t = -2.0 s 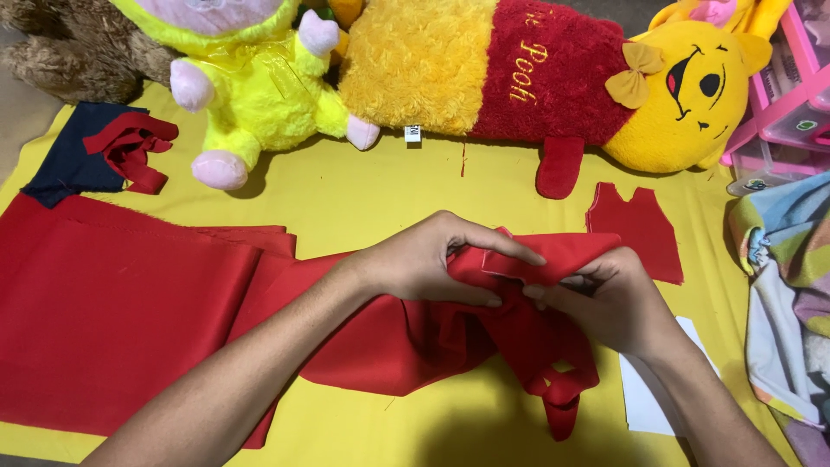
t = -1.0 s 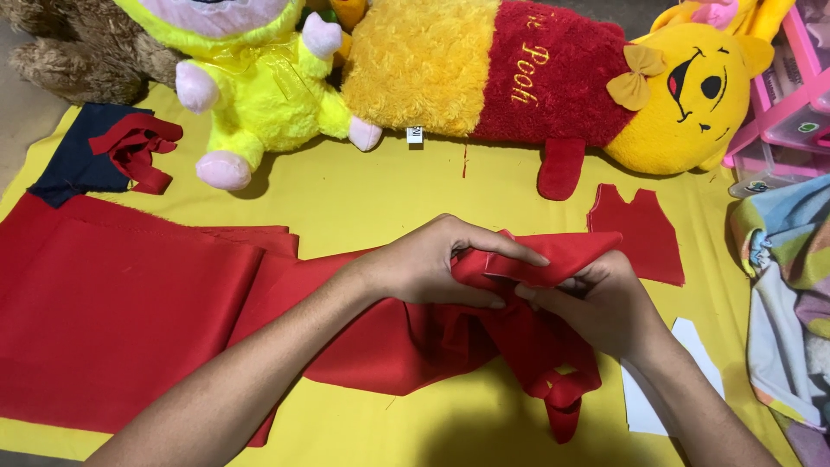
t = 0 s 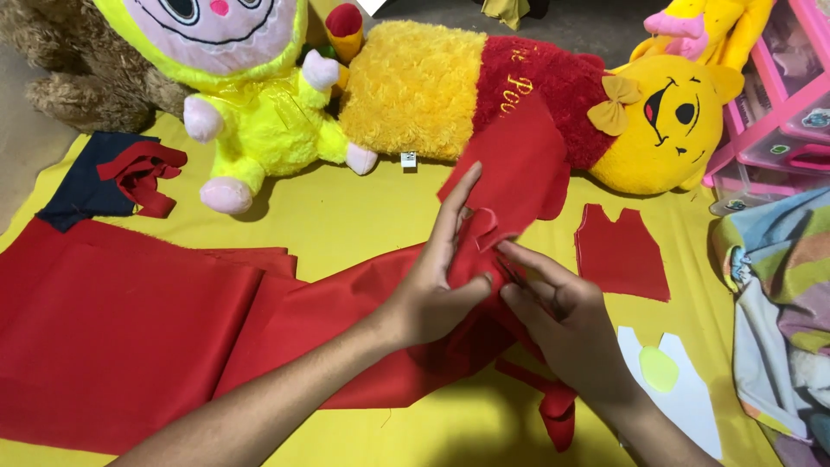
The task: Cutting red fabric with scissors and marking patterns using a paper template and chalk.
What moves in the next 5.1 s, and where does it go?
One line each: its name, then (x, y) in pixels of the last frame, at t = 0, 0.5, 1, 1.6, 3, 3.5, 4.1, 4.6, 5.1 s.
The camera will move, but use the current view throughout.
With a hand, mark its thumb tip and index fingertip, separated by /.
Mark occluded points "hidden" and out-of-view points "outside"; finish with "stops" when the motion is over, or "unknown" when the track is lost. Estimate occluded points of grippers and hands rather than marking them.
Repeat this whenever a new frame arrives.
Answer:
red fabric sheet with cut edges: (402, 340) (414, 333) (417, 338) (448, 359) (447, 364) stops
red and green thread snips: (525, 276) (521, 286) (519, 293) (544, 300) (530, 278) (526, 278) stops
left hand: (476, 283)/(476, 171) (451, 202)/(480, 230) (476, 237)/(468, 272) (475, 229)/(461, 208) (487, 277)/(497, 195) (485, 280)/(485, 196) (486, 282)/(483, 197) (487, 289)/(490, 200) (488, 292)/(491, 201)
right hand: (510, 297)/(501, 250) (498, 298)/(498, 285) (495, 304)/(494, 289) (529, 313)/(529, 295) (528, 291)/(509, 268) (522, 289)/(508, 263) (520, 290)/(504, 270) stops

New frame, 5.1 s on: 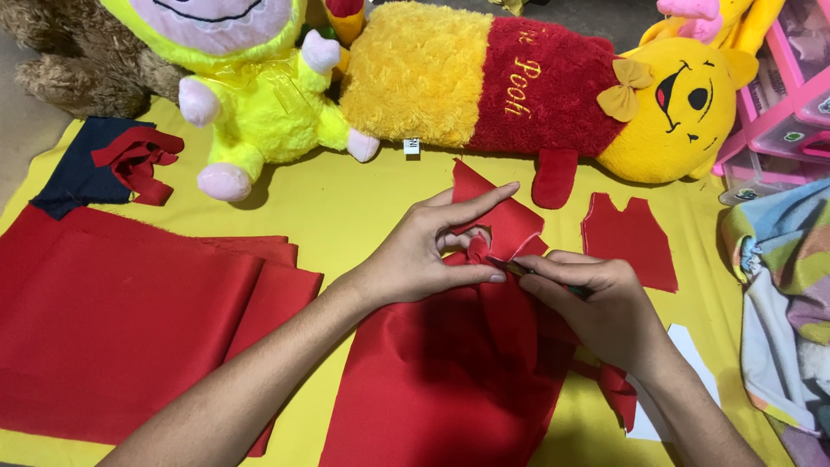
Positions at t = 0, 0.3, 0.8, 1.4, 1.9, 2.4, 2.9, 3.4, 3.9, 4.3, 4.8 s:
red fabric sheet with cut edges: (449, 361) (449, 361) (447, 361) (448, 361) (442, 344) (449, 207) (431, 199) stops
red and green thread snips: (529, 271) (529, 272) (530, 270) (531, 266) (538, 287) (517, 264) (535, 334) stops
small red vest-shaped fabric cutout: (497, 210) (497, 208) (500, 208) (507, 203) (432, 172) (439, 198) (491, 327) (554, 243) (631, 227) stops
left hand: (493, 283)/(498, 190) (494, 282)/(497, 189) (497, 280)/(500, 187) (497, 279)/(498, 174) (437, 174)/(446, 155) (434, 203)/(415, 159) (478, 326)/(527, 266) (513, 245)/(524, 239) (591, 248)/(601, 216) (601, 273)/(610, 228) (599, 274)/(609, 225)
right hand: (524, 283)/(507, 265) (525, 282)/(507, 262) (525, 281)/(508, 261) (523, 277)/(508, 258) (525, 320)/(512, 285) (515, 287)/(502, 264) (515, 310)/(521, 234) (580, 240)/(576, 229) (644, 227)/(639, 193) (656, 227)/(648, 208) (662, 222)/(648, 200)

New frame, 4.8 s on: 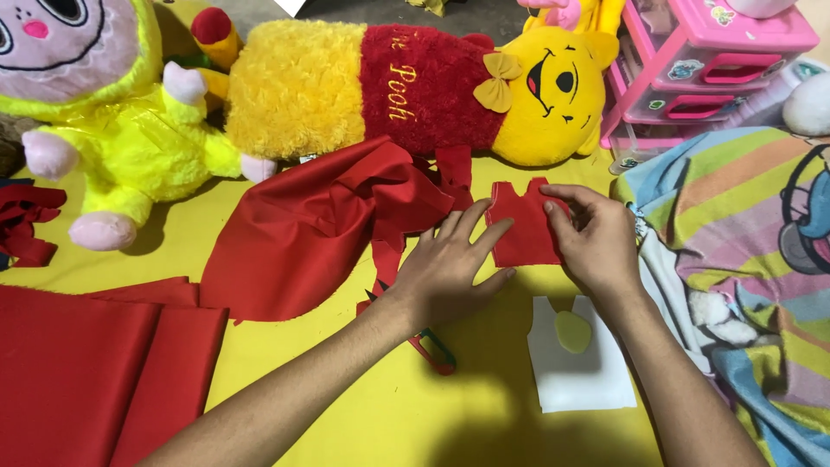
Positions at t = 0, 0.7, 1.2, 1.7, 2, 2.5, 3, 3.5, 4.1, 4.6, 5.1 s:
small red vest-shaped fabric cutout: (525, 224) (528, 225) (529, 221) (529, 221) (527, 221) (527, 222) (526, 221) (534, 219) (545, 214) (547, 217) (535, 255)
left hand: (503, 271)/(508, 222) (501, 268)/(502, 239) (502, 263)/(492, 231) (503, 265)/(495, 235) (504, 266)/(495, 236) (506, 267)/(496, 237) (506, 266)/(496, 237) (509, 264)/(504, 232) (512, 266)/(516, 236) (518, 254)/(520, 234) (355, 226)/(362, 174)
right hand: (554, 213)/(538, 194) (550, 221)/(546, 209) (547, 216)/(556, 208) (546, 215)/(552, 204) (548, 208)/(557, 188) (540, 216)/(554, 192) (539, 211)/(548, 185) (554, 197)/(574, 174) (559, 196)/(574, 180) (562, 188)/(560, 180) (477, 260)/(497, 206)

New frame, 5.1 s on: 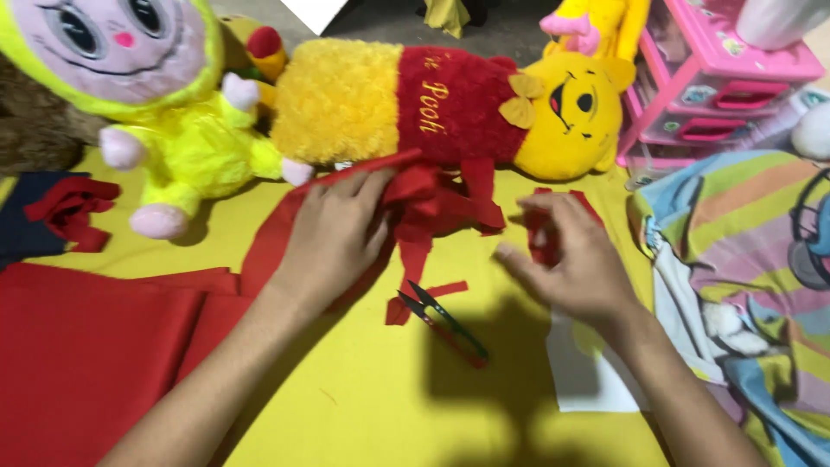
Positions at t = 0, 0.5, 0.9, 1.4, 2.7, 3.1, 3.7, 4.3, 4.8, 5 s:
red fabric sheet with cut edges: (370, 218) (381, 255) (378, 236) (407, 329) (381, 371) (408, 217) (417, 234) (402, 248) stops
red and green thread snips: (444, 323) (444, 323) (444, 323) (444, 323) (444, 323) (444, 323) (462, 349) (509, 304) (509, 295) (520, 290)
left hand: (386, 220)/(396, 172) (399, 336)/(370, 213) (269, 218)/(304, 194) (400, 306)/(350, 172) (194, 351)/(277, 303) (282, 173)/(256, 112) (379, 335)/(332, 283) (363, 359)/(358, 299) (369, 415)/(376, 320) (408, 368)/(399, 305)
right hand: (500, 259)/(521, 208) (459, 247)/(443, 226) (552, 267)/(526, 259) (429, 260)/(420, 247) (522, 288)/(493, 219) (537, 171)/(545, 101) (441, 389)/(457, 345) (515, 340)/(520, 334) (477, 324)/(499, 348) (502, 326)/(531, 324)

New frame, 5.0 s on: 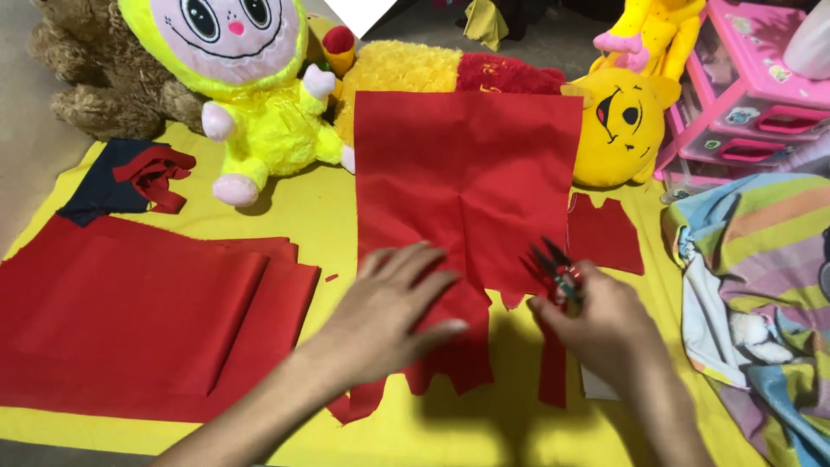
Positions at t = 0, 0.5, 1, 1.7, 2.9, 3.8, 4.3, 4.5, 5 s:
red and green thread snips: (556, 276) (543, 281) (557, 279) (564, 270) (542, 234) (502, 265) stops
white paper template: (599, 379) (599, 379) (599, 379) (599, 379) (599, 379) (599, 379) (599, 379) (599, 379) (648, 316)
yellow tailor's chalk: (624, 324) (624, 324) (624, 324) (624, 324) (624, 324) (624, 324) (624, 324) (618, 313) (673, 276)
left hand: (460, 329)/(453, 275) (436, 367)/(457, 292) (470, 334)/(474, 269) (506, 323)/(527, 281) (461, 296)/(467, 240) (461, 294)/(473, 244) (513, 298)/(512, 278) (588, 340)/(588, 268) (608, 305)/(602, 258)
right hand: (539, 306)/(565, 308) (537, 303)/(553, 305) (532, 310)/(575, 311) (554, 287)/(570, 308) (535, 245)/(527, 268) (529, 248)/(517, 236) (613, 349)/(616, 296) (618, 337)/(624, 291) (653, 309)/(647, 295)

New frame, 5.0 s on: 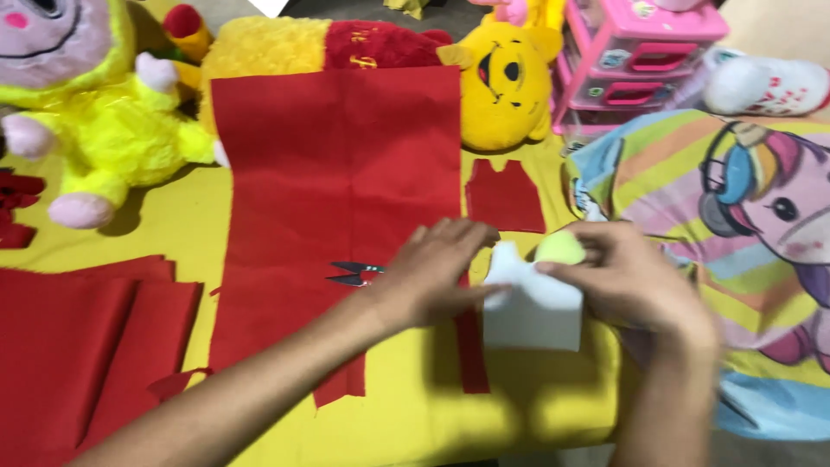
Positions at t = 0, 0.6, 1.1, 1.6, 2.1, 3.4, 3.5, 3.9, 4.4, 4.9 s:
red fabric sheet with cut edges: (342, 223) (342, 223) (342, 223) (342, 223) (342, 223) (342, 223) (342, 223) (342, 223) (357, 242) (384, 221)
red and green thread snips: (359, 274) (359, 274) (359, 274) (359, 274) (359, 274) (479, 260) (493, 277) (476, 298) (450, 331) (450, 331)
white paper template: (533, 298) (385, 242) (378, 242) (378, 247) (388, 266) (310, 295) (314, 298) (318, 300) (328, 307) (328, 307)
yellow tailor's chalk: (559, 250) (431, 191) (416, 192) (415, 204) (443, 214) (537, 249) (542, 272) (455, 248) (452, 171) (505, 135)
left hand: (502, 291)/(495, 241) (369, 286)/(347, 290) (362, 280)/(371, 252) (358, 283)/(375, 244) (340, 261)/(338, 226) (282, 297)/(306, 293) (284, 304)/(307, 301) (286, 301)/(310, 256) (263, 239)/(221, 198) (287, 203)/(260, 167)
right hand: (547, 287)/(542, 272) (414, 208)/(418, 215) (406, 198)/(395, 192) (404, 213)/(407, 222) (404, 258)/(429, 228) (493, 279)/(537, 294) (507, 298)/(536, 322) (416, 264)/(449, 282) (443, 185)/(478, 171) (487, 130)/(460, 132)

